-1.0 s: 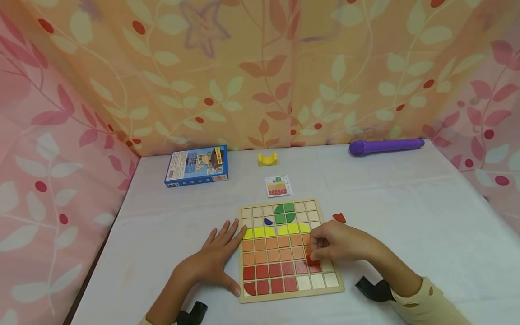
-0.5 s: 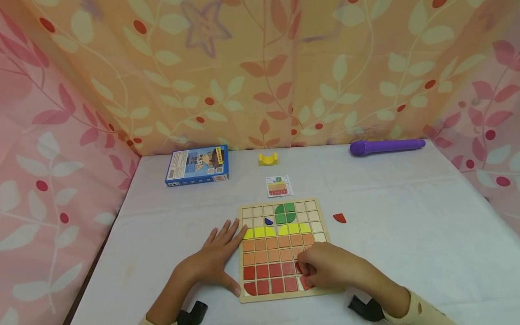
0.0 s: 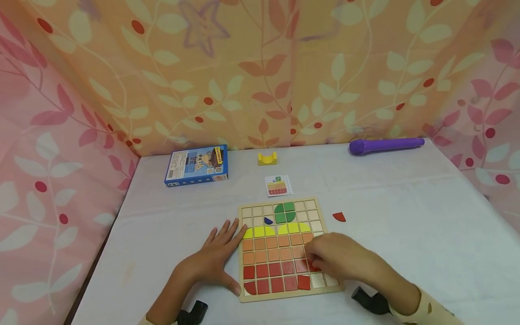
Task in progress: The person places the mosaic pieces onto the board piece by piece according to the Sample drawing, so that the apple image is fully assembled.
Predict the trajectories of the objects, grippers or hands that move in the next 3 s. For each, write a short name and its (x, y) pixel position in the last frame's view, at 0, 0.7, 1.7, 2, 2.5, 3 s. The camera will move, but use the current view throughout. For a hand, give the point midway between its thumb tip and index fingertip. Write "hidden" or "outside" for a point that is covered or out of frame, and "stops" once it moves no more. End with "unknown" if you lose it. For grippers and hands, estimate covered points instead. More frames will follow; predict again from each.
red quarter-circle mosaic tile: (340, 217) (343, 231) (341, 234) (341, 238) (315, 278) hidden
right hand: (315, 264) (341, 231) (341, 239) (339, 245) (316, 280) (301, 287)

